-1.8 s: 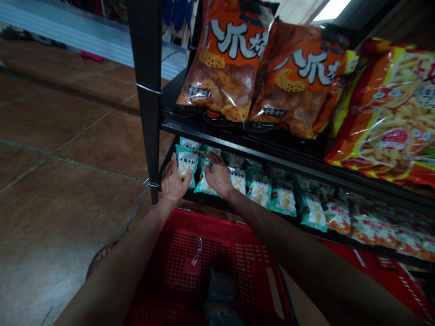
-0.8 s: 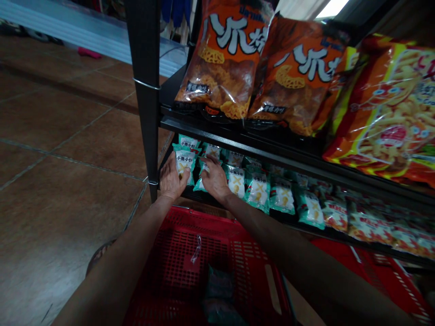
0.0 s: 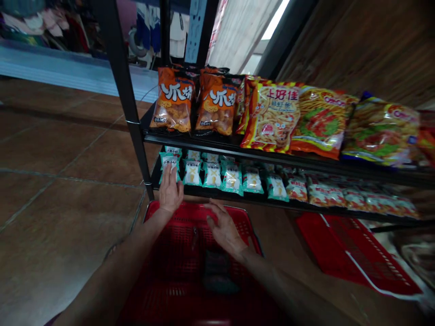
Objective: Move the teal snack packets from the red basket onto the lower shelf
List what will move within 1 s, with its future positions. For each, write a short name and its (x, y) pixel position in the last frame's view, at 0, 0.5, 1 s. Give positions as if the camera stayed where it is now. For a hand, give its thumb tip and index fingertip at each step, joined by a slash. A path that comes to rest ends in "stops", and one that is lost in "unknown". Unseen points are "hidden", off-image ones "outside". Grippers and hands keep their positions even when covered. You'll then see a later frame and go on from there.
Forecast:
left hand: (180, 182)/(178, 167) (225, 265)/(223, 245) (208, 227)/(206, 216)
right hand: (210, 218)/(203, 206) (232, 249)/(223, 239) (228, 247)/(220, 238)

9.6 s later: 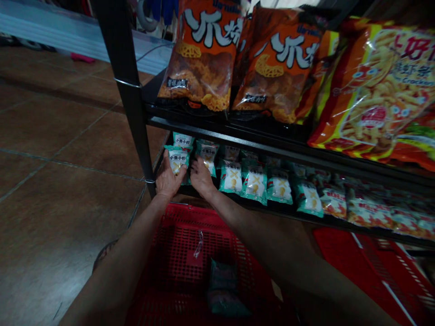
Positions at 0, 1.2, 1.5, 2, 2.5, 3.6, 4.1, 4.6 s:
teal and white snack packet: (227, 303) (227, 303) (227, 303) (227, 303) (227, 303) (227, 303) (233, 300) (240, 295)
left hand: (184, 166)/(166, 150) (181, 173)/(168, 158) (186, 166)/(175, 148) (184, 168)/(169, 151) (183, 170)/(168, 153) (201, 303)/(202, 303) unknown
right hand: (192, 170)/(192, 153) (195, 184)/(191, 170) (192, 176)/(190, 159) (189, 175)/(192, 159) (190, 179)/(192, 161) unknown

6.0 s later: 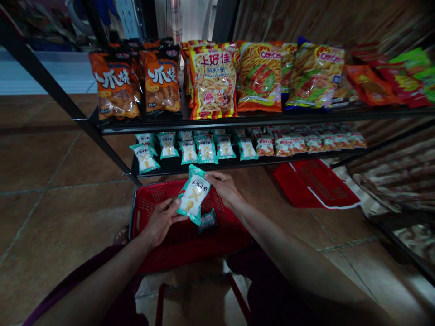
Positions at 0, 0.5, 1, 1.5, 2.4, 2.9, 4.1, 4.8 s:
teal and white snack packet: (194, 195) (194, 199) (183, 184) (182, 181) (172, 199) (174, 198) (172, 202) (175, 204)
left hand: (182, 199)/(184, 200) (187, 206)/(186, 206) (178, 196)/(177, 194) (182, 196)/(179, 191) (162, 181)/(162, 180) (160, 183)/(159, 182) (160, 178)/(158, 181) (169, 180)/(168, 185)
right hand: (204, 175)/(203, 176) (199, 174)/(199, 178) (197, 181)/(198, 177) (193, 194)/(192, 186) (191, 200)/(191, 193) (187, 200)/(188, 198) (186, 209)/(186, 206) (188, 207)/(185, 201)

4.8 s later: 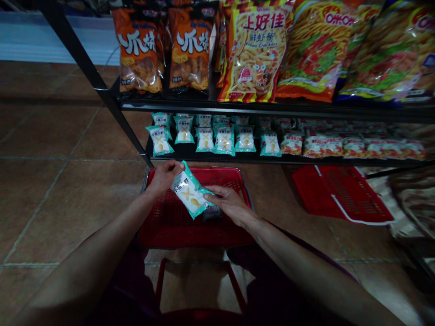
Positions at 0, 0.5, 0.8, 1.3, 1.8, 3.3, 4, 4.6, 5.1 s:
teal and white snack packet: (190, 191) (204, 173) (202, 167) (194, 168) (198, 183) (209, 189) (199, 179) (200, 177) (194, 177)
left hand: (185, 166)/(184, 170) (180, 170)/(181, 168) (203, 186)/(198, 170) (198, 177)/(195, 170) (201, 190)/(198, 178) (204, 192)/(205, 189) (197, 183)/(196, 176) (195, 179)/(195, 173) (197, 179)/(194, 176)
right hand: (203, 196)/(200, 190) (216, 179)/(216, 175) (214, 178)/(215, 173) (205, 194)/(199, 184) (215, 174)/(216, 166) (224, 166)/(222, 168) (209, 188)/(209, 184) (211, 184)/(210, 181) (209, 190)/(202, 178)

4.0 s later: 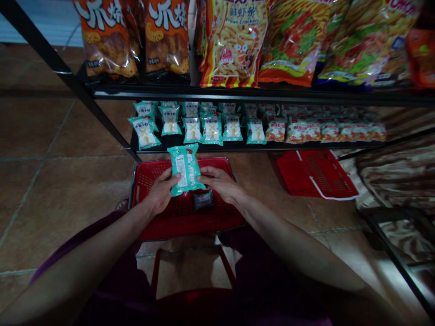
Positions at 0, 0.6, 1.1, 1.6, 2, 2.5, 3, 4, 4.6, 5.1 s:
teal and white snack packet: (186, 169) (186, 168) (180, 168) (190, 166) (195, 164) (189, 161) (184, 162) (175, 174) (182, 180) (181, 172)
left hand: (184, 174)/(183, 167) (181, 170)/(182, 164) (182, 170)/(181, 167) (183, 171)/(186, 165) (177, 171)/(176, 166) (181, 175)/(180, 171) (178, 179)/(176, 175) (161, 161)/(161, 161) (172, 158)/(169, 160) (183, 174)/(180, 172)
right hand: (196, 177)/(196, 174) (197, 174)/(196, 171) (195, 180)/(188, 168) (188, 186)/(192, 162) (200, 174)/(200, 163) (194, 173)/(195, 162) (188, 179)/(191, 164) (180, 183)/(181, 173) (187, 187)/(187, 178) (184, 179)/(186, 171)

